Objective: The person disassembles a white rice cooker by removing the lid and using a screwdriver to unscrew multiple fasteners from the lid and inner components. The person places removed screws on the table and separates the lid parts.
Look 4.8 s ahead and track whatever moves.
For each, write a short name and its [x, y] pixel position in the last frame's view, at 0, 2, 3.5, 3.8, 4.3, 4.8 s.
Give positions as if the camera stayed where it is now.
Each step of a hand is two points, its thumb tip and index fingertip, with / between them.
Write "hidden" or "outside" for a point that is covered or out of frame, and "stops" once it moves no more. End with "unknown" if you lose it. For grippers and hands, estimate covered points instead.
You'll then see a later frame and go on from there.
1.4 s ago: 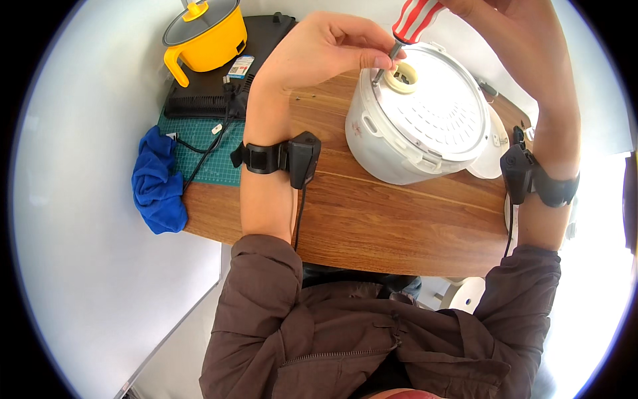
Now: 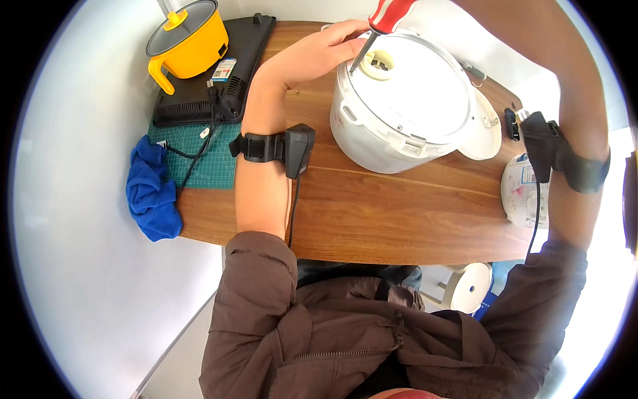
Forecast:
red and white flag-pattern screwdriver: [387, 17] hidden [466, 39] [510, 48] [575, 87] [561, 119]
left hand: [363, 43]/[374, 30] [279, 99]/[279, 90] outside outside [460, 5]/outside [483, 111]/[479, 106]

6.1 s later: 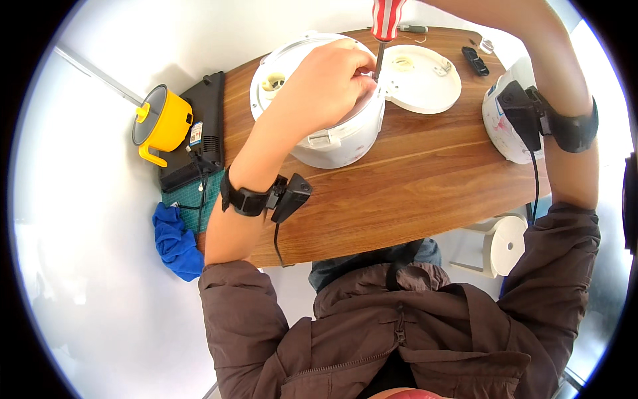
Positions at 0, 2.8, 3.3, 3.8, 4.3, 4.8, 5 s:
red and white flag-pattern screwdriver: [386, 24] [389, 28] [390, 29] [388, 33] [387, 31] outside [460, 24]
left hand: [372, 84]/[372, 70] [375, 109]/[369, 91] [375, 107]/[369, 92] [376, 107]/[370, 91] [378, 104]/[371, 89] [225, 89]/[224, 80] [244, 115]/[244, 108]

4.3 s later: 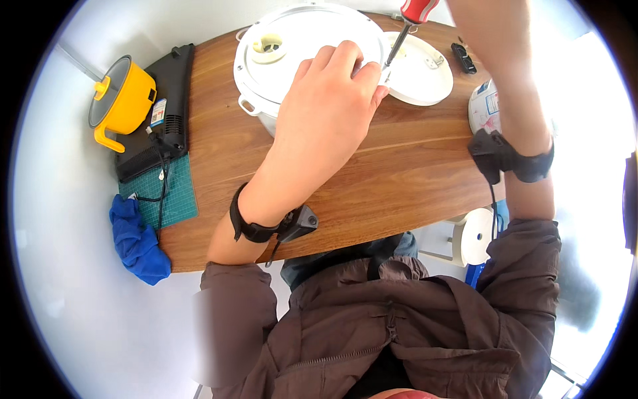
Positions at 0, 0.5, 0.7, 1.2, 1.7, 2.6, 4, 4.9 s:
red and white flag-pattern screwdriver: [416, 12] outside [482, 25] [456, 43] [456, 7] [399, 3] outside outside
small metal screw: [387, 66] hidden hidden hidden [357, 29] stops
small metal screw: hidden hidden hidden hidden hidden [273, 9] hidden [303, 7]
left hand: [379, 91]/[373, 73] [195, 57]/[195, 47] [210, 94]/[211, 85] [228, 100]/[232, 98] [214, 73]/[215, 69] [258, 11]/[263, 5] [158, 34]/[153, 28] [295, 5]/[292, 6]

